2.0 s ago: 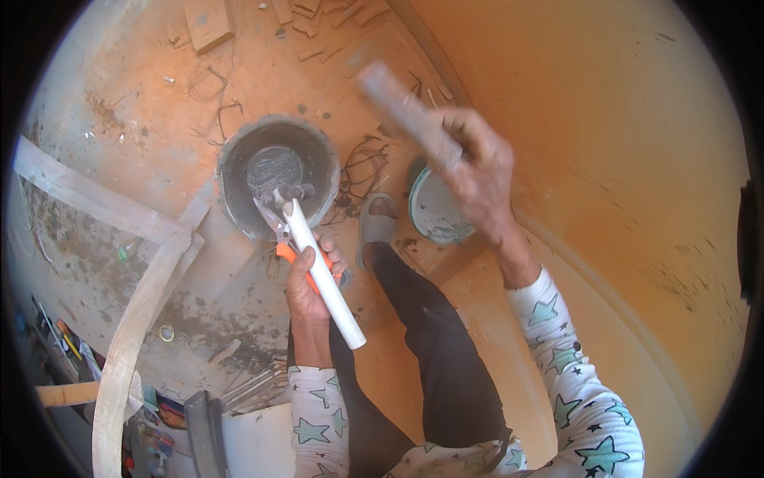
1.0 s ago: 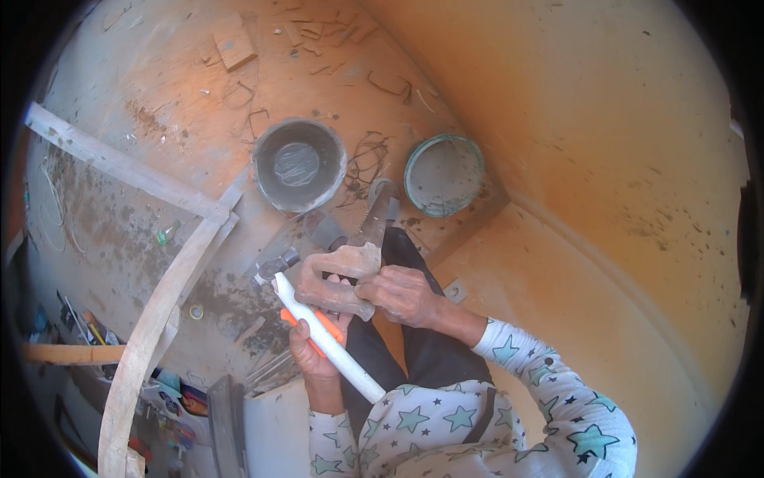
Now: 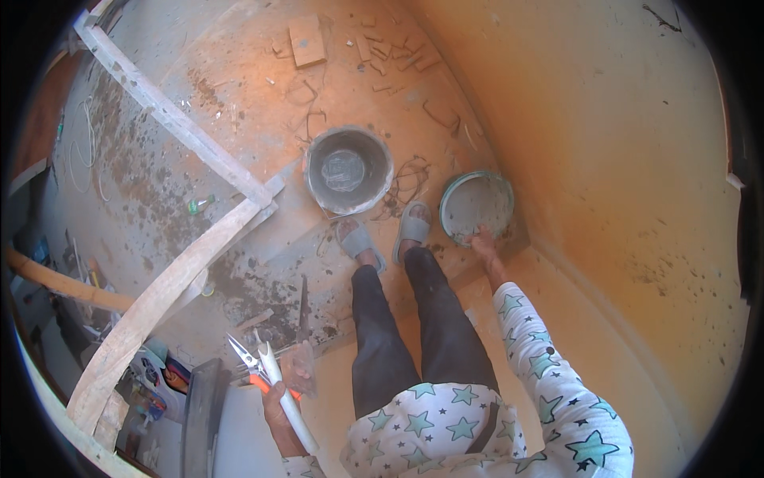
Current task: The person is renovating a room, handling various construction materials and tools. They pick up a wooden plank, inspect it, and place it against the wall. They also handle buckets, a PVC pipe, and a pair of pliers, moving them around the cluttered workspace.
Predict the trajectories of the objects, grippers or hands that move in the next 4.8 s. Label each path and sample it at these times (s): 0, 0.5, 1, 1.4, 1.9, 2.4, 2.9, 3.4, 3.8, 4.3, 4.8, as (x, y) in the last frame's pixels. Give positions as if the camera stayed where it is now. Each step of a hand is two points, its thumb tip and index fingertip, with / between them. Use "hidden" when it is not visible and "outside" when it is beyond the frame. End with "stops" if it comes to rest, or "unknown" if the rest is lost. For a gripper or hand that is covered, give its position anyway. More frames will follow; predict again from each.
hand saw with wooden handle: (301, 347) (298, 350) (301, 368) (304, 382) (343, 411) (338, 413) (342, 407) (340, 406) (340, 406) (343, 412) (348, 411)
hammer with white PVC pipe handle: (285, 398) (308, 412) (322, 412) (333, 412) (341, 434) (340, 439) (342, 432) (342, 432) (341, 425) (343, 426) (346, 439)
orange-handled snips: (255, 374) (288, 394) (305, 400) (316, 401) (322, 424) (321, 430) (323, 422) (323, 423) (322, 417) (319, 418) (323, 438)
teal cement-coated bucket: (476, 209) (476, 213) (419, 240) (335, 274) (315, 300) (328, 291) stops
dark grey bucket with wire handle: (349, 170) (349, 170) (349, 170) (349, 170) (349, 170) (349, 170) (349, 170) (351, 169) (349, 184) (449, 196) (498, 218)
left hand: (280, 386)/(282, 365) (308, 405)/(309, 392) (325, 406)/(327, 398) (333, 406)/(335, 396) (338, 427)/(345, 422) (339, 432)/(342, 421) (342, 428)/(343, 413) (340, 427)/(340, 412) (338, 419)/(339, 406) (335, 417)/(339, 406) (332, 434)/(339, 422)
right hand: (463, 238)/(475, 223) (493, 232)/(490, 241) (445, 290)/(448, 297) (358, 355)/(357, 342) (333, 348)/(329, 342) (341, 324)/(339, 318) (347, 247)/(335, 223) (340, 227)/(332, 201) (364, 186)/(370, 185) (471, 207)/(461, 205) (521, 210)/(515, 213)

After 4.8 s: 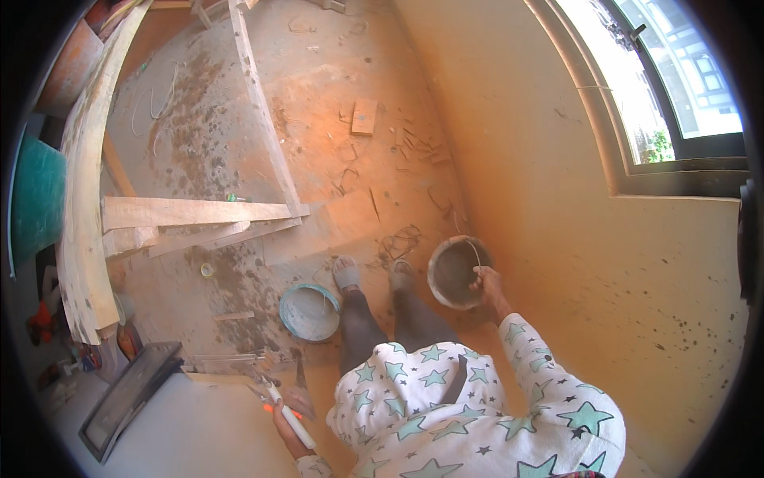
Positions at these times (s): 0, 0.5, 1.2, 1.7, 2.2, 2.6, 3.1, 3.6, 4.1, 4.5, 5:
hand saw with wooden handle: (300, 387) (313, 389) (320, 397) (322, 397) (315, 395) (302, 397) (299, 406) (287, 412) (273, 420) (244, 439) (254, 435)
hammer with white PVC pipe handle: (288, 413) (297, 414) (306, 422) (308, 421) (306, 413) (301, 414) (305, 424) (303, 438) (299, 449) (268, 460) (277, 455)
orange-handled snips: (267, 404) (276, 407) (286, 414) (287, 413) (285, 404) (278, 409) (281, 422) (280, 440) (278, 454) (252, 463) (260, 461)
dark grey bucket with wire handle: (461, 272) (463, 253) (465, 276) (466, 280) (467, 272) (461, 271) (447, 254) (444, 231) (443, 224) (455, 231) (439, 224)
left hand: (278, 402)/(287, 396) (284, 401)/(295, 394) (297, 409)/(306, 403) (301, 407)/(311, 402) (296, 401)/(306, 396) (291, 403)/(299, 396) (292, 416)/(296, 404) (289, 435)/(290, 421) (285, 450)/(283, 436) (256, 460)/(252, 441) (263, 452)/(260, 433)
right hand: (479, 269)/(474, 269) (481, 258)/(475, 255) (479, 278)/(475, 275) (480, 281)/(477, 280) (484, 275)/(481, 274) (487, 266)/(485, 266) (471, 242)/(468, 242) (465, 221)/(460, 222) (461, 214)/(456, 217) (466, 218)/(464, 221) (451, 217)/(451, 217)

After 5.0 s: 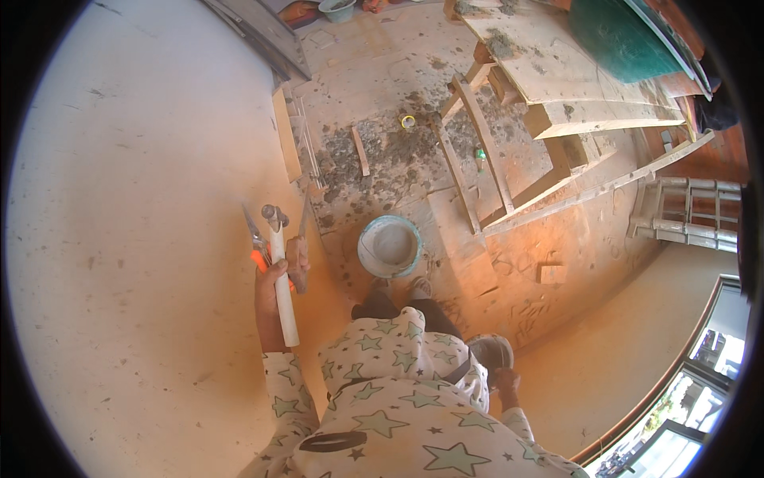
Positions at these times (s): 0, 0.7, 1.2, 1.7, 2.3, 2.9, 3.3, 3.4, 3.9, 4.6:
hand saw with wooden handle: (300, 243) (299, 196) (286, 116) (275, 87) (293, 24) outside outside outside outside outside
hammer with white PVC pipe handle: (281, 277) (286, 223) (273, 131) (262, 99) (280, 30) outside outside outside outside outside
orange-handled snips: (259, 251) (266, 199) (264, 117) (256, 85) (276, 23) outside outside outside outside outside
dark grey bucket with wire handle: (491, 358) (505, 348) (510, 349) (492, 326) hidden hidden hidden hidden (448, 39) outside
left hand: (285, 262)/(298, 245) (288, 206)/(302, 201) (278, 119)/(287, 122) (267, 85)/(277, 89) (286, 22)/(293, 28) outside outside outside outside outside
right hand: (502, 370)/(501, 370) (514, 360)/(513, 359) (525, 364)/(521, 365) (504, 344)/(503, 345) (439, 180)/(442, 183) (415, 109)/(417, 112) (406, 91)/(408, 93) (409, 85)/(410, 87) (459, 44)/(458, 46) (506, 0)/(507, 2)

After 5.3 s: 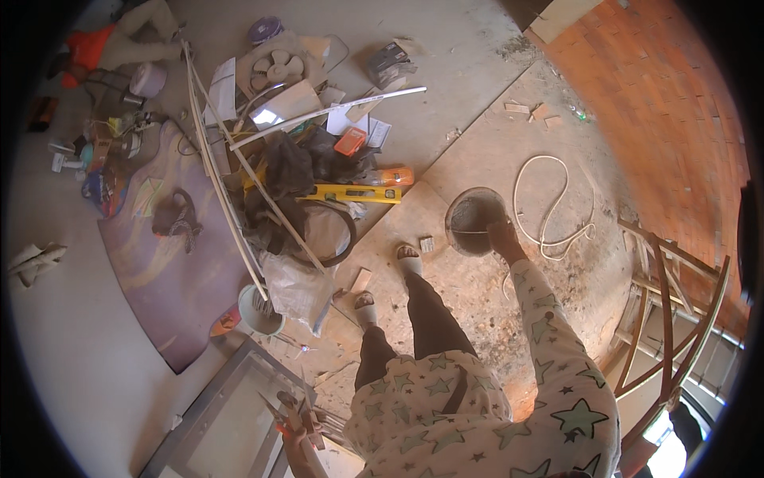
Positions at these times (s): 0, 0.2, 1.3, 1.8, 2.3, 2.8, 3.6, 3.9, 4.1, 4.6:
hand saw with wooden handle: (310, 416) (310, 409) (321, 319) (345, 313) (338, 328) (369, 300) (383, 310) (389, 311) (391, 314) (385, 319)
hammer with white PVC pipe handle: (304, 442) (305, 434) (286, 374) (297, 379) (272, 399) (272, 361) (272, 326) (271, 323) (268, 317) (268, 317)
orange-handled snips: (282, 424) (284, 422) (273, 363) (288, 359) (272, 384) (271, 353) (265, 317) stops
dark grey bucket with wire handle: (476, 221) (467, 199) (456, 181) stops
left hand: (302, 430)/(299, 409) (306, 428)/(298, 407) (295, 372)/(307, 350) (311, 364)/(325, 341) (300, 382)/(306, 362) (293, 344)/(296, 344) (280, 315)/(276, 320) (275, 313)/(272, 319) stops
right hand: (493, 229)/(493, 229) (484, 212)/(484, 210) (395, 311)/(391, 313) (364, 317)/(352, 326) (347, 349)/(338, 338) (371, 311)/(367, 301) (384, 318)/(384, 309) (390, 323)/(389, 313) (393, 325)/(391, 314) (386, 331)/(387, 321)

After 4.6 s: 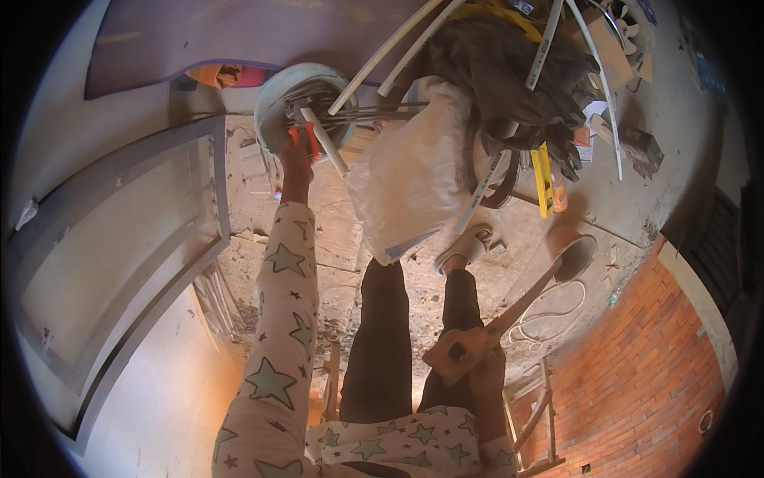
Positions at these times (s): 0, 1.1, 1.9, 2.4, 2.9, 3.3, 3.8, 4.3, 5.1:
hand saw with wooden handle: (489, 333) (501, 307) (397, 275) (354, 255) (357, 214) (364, 191) (354, 143) (318, 127) (307, 113)
orange-handled snips: (301, 128) (320, 113) stops
left hand: (304, 132)/(307, 132) (336, 201)/(346, 195) (335, 387)/(361, 356) (357, 344)/(376, 324) (373, 301)/(393, 279) (397, 293)/(397, 281) (405, 316)/(394, 302) stops
right hand: (486, 350)/(481, 331) (490, 322)/(487, 305) (406, 321)/(394, 304) (411, 319)/(405, 314) (419, 269)/(415, 269) (430, 231)/(429, 237) (427, 160)/(426, 159) (372, 124)/(376, 121) (377, 123)/(365, 108)

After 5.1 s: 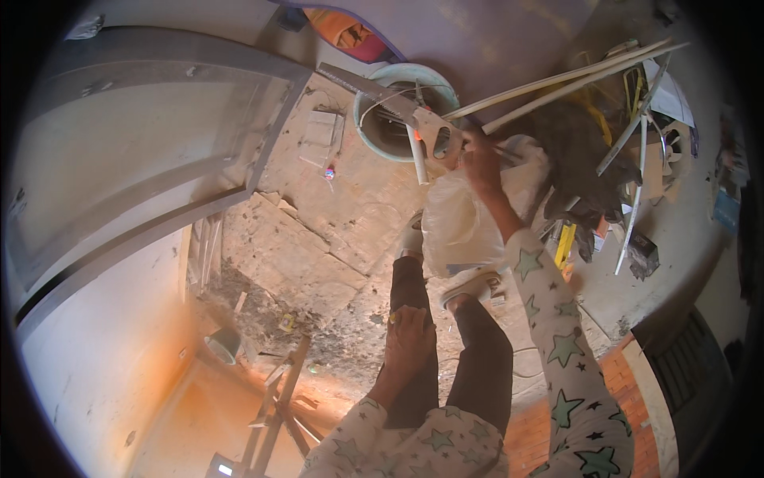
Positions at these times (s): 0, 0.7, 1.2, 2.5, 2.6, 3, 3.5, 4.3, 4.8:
short bent piece of wire: hidden hidden hidden hidden (315, 100) (315, 100) (326, 96) (289, 165) (259, 251)
left hand: (433, 328)/(425, 312) (417, 326)/(411, 318) (386, 388)/(387, 384) (284, 337)/(291, 327) (301, 318)/(308, 308) (346, 246)/(346, 237) (335, 237)/(333, 227) (319, 231)/(314, 224) (281, 246)/(300, 237)
right hand: (469, 151)/(465, 134) (465, 341)/(459, 333) (529, 346)/(523, 339) (361, 188)/(358, 183) (365, 177)/(363, 170) (350, 126)/(350, 114) (345, 106)/(352, 92) (320, 149)/(315, 150) (314, 238)/(308, 239)

